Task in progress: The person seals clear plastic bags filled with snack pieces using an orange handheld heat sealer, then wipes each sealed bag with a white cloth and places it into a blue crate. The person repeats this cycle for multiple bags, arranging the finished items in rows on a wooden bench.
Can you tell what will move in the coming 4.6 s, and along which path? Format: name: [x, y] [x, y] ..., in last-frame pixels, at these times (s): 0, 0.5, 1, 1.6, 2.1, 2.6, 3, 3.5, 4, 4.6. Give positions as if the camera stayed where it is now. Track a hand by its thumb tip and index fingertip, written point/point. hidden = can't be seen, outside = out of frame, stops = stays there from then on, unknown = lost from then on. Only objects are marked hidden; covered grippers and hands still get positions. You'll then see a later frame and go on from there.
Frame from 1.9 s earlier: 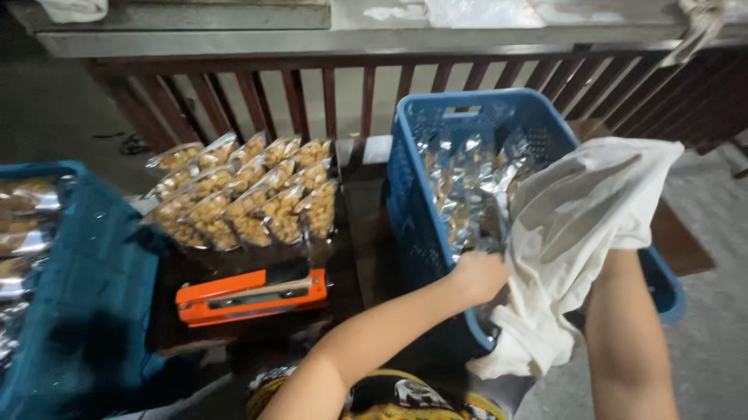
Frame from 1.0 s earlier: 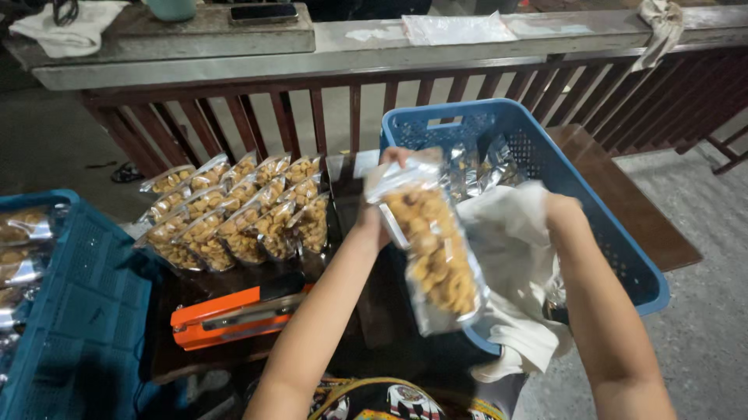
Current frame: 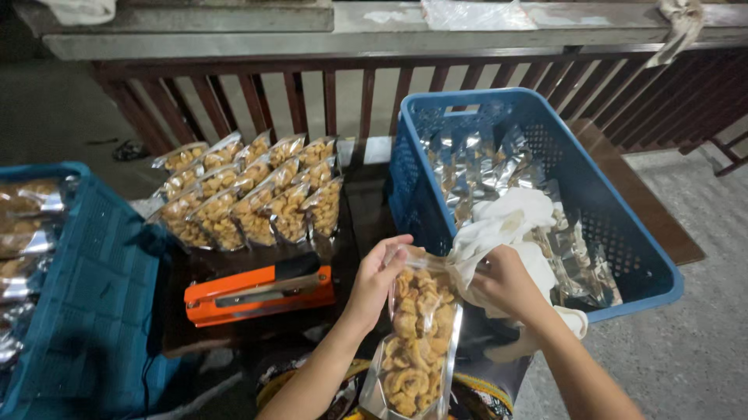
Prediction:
white cloth: [508, 239] [508, 257] [475, 240] [486, 247] [491, 241] [485, 237] [490, 272] [496, 244] [498, 271] [496, 269]
clear foil-backed snack bag: [415, 338] [415, 348] [431, 352] [440, 362] [396, 333] [396, 335] [408, 312] [417, 328] [402, 317] [387, 302]
left hand: [406, 249]/[414, 242] [405, 252]/[408, 255] [415, 278]/[416, 261] [408, 270]/[423, 264] [397, 234]/[409, 237] [392, 238]/[405, 236] [386, 237]/[382, 251] [412, 243]/[410, 243] [393, 236]/[392, 242] [361, 227]/[361, 234]
right hand: [468, 276]/[459, 257] [490, 251]/[485, 224] [442, 271]/[432, 258] [433, 280]/[424, 275] [435, 262]/[426, 253] [426, 263]/[434, 258] [438, 252]/[444, 244] [432, 257]/[426, 242] [434, 260]/[429, 243] [433, 252]/[436, 238]

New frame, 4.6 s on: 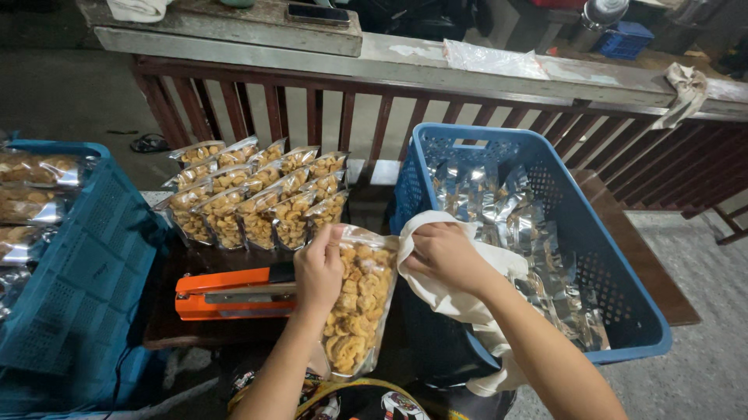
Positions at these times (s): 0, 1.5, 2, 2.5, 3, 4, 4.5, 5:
white cloth: [467, 286] [448, 253] [458, 261] [450, 258] [446, 244] [436, 248] [435, 250] [445, 257]
clear foil-backed snack bag: [356, 303] [354, 222] [364, 202] [345, 181] [361, 179] [370, 198] [338, 199] [321, 205]
left hand: [338, 228]/[340, 236] [348, 250]/[360, 219] [368, 227]/[367, 203] [310, 183]/[326, 165] [316, 183]/[316, 171] [353, 216]/[371, 195] [323, 211]/[324, 192] [272, 191]/[304, 172]
right hand: [408, 262]/[414, 250] [383, 273]/[371, 254] [390, 248]/[392, 244] [387, 254]/[396, 235] [398, 244]/[397, 241] [380, 243]/[394, 243] [372, 258]/[382, 249] [392, 254]/[388, 235]

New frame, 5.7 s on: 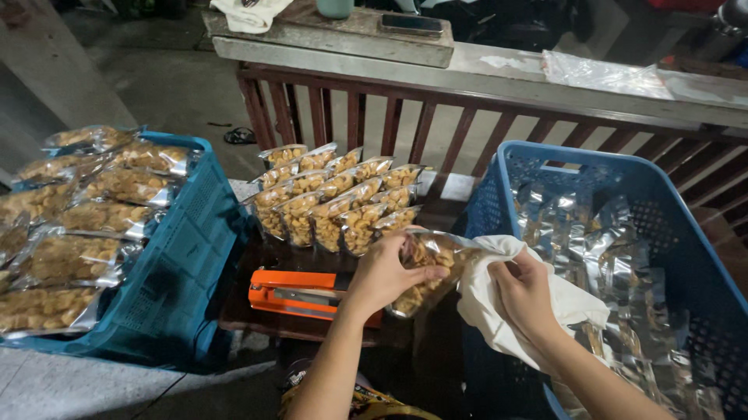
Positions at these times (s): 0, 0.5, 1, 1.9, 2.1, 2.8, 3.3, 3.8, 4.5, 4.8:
white cloth: [520, 297] [505, 301] [508, 292] [657, 332] [650, 342] [626, 334] [566, 344] [557, 335] [545, 314] [563, 313]
clear foil-backed snack bag: [427, 268] [261, 215] [256, 234] [275, 234] stops
clear foil-backed snack bag: hidden hidden hidden hidden hidden [599, 258] [457, 340] [442, 354] [441, 363] [455, 370]
left hand: [445, 274]/[423, 242] [269, 215]/[249, 197] [258, 231]/[240, 219] [588, 323]/[579, 306] [564, 321]/[558, 307] [605, 218]/[595, 216] [459, 253]/[452, 257] [451, 280]/[444, 284] [452, 291]/[450, 288] [463, 295]/[467, 296]
right hand: [491, 265]/[482, 254] [501, 259]/[496, 245] [528, 251]/[517, 237] outside outside [614, 256]/[622, 215] [512, 290]/[499, 276] [505, 314]/[493, 299] [486, 329]/[471, 305] [476, 308]/[480, 289]

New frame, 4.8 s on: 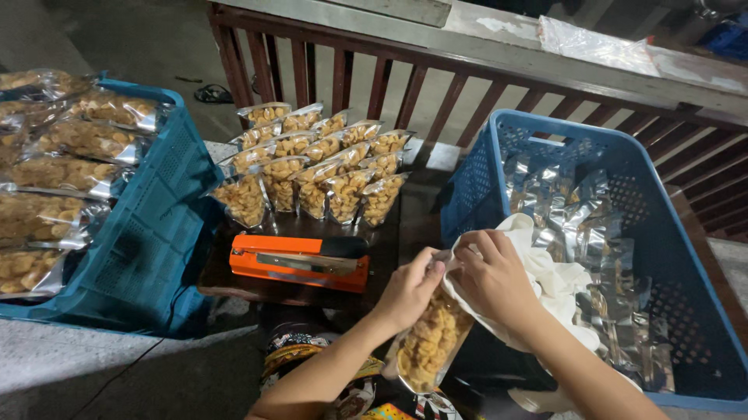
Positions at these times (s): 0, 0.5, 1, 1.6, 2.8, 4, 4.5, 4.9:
white cloth: [538, 280] [529, 281] [536, 282] [533, 283] [539, 285] [531, 302] [532, 306] [544, 275]
clear foil-backed snack bag: [430, 336] [432, 337] [439, 335] [434, 331] [443, 338] [435, 320] [443, 292] [442, 213]
left hand: [441, 263]/[444, 264] [440, 258]/[450, 257] [441, 255]/[453, 256] [436, 252]/[443, 253] [448, 257]/[439, 263] [423, 248]/[423, 255] [420, 243]/[420, 233] [463, 246]/[439, 200]
right hand: [453, 275]/[459, 257] [459, 281]/[455, 267] [458, 284]/[450, 265] [469, 283]/[458, 260] [458, 282]/[460, 261] [485, 279]/[487, 266] [493, 259]/[487, 241] [489, 255]/[483, 222]

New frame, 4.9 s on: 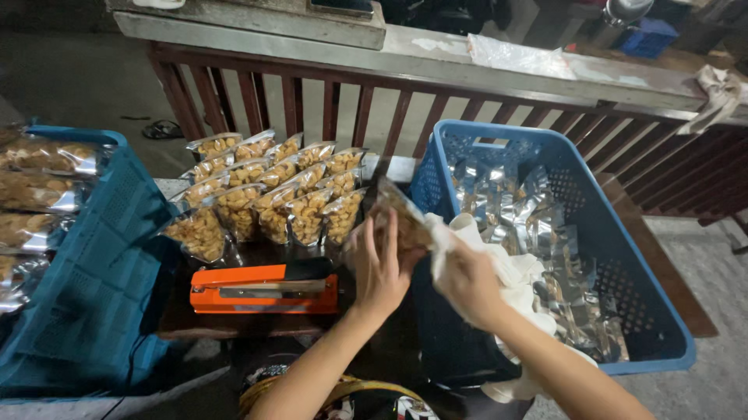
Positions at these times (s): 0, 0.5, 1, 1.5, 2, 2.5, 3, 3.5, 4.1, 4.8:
white cloth: [497, 274] [495, 286] [485, 281] [483, 283] [473, 282] [475, 280] [469, 274] [447, 284] [462, 286] [454, 284]
clear foil-backed snack bag: [397, 228] [422, 271] [385, 243] [355, 245] [314, 232] [349, 236] [370, 207] [399, 237] [355, 228] [343, 237]
left hand: [422, 256]/[392, 215] [412, 292]/[425, 236] [392, 275]/[392, 236] [350, 274]/[384, 242] [262, 256]/[294, 231] [283, 226]/[307, 207] [346, 232]/[339, 207] [388, 268]/[413, 237] [368, 239]/[351, 224] [308, 227]/[342, 211]
right hand: [445, 261]/[437, 231] [449, 244]/[439, 212] [413, 267]/[423, 221] [404, 301]/[415, 238] [392, 307]/[397, 249] [408, 280]/[391, 238] [399, 288]/[399, 247] [419, 262]/[439, 207] [389, 295]/[413, 240] [421, 269]/[411, 257]

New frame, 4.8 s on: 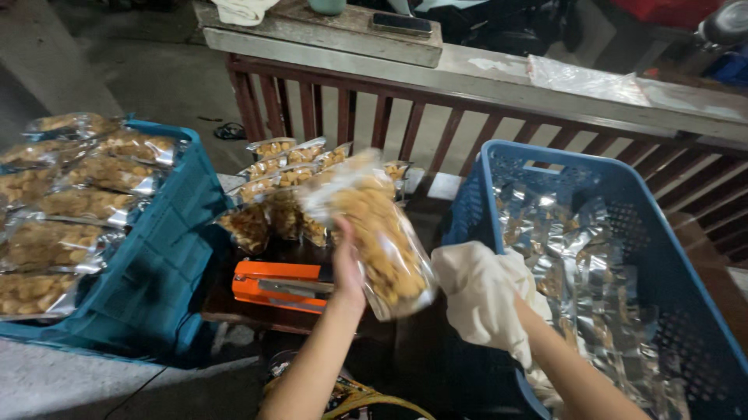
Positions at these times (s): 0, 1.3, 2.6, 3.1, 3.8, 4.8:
white cloth: [485, 297] [468, 306] [601, 352] [640, 366] [671, 289] [548, 328]
clear foil-backed snack bag: [376, 239] [377, 249] [291, 237] stops
clear foil-backed snack bag: hidden hidden hidden hidden [602, 233] [428, 361]
left hand: [342, 225]/[377, 213] [340, 227]/[349, 215] [346, 230]/[341, 215] [520, 291]/[519, 264] [583, 192]/[577, 191] [447, 271]/[434, 284]
right hand: [451, 278]/[442, 265] [464, 263]/[455, 252] outside outside [716, 217]/[708, 187] [496, 309]/[488, 295]

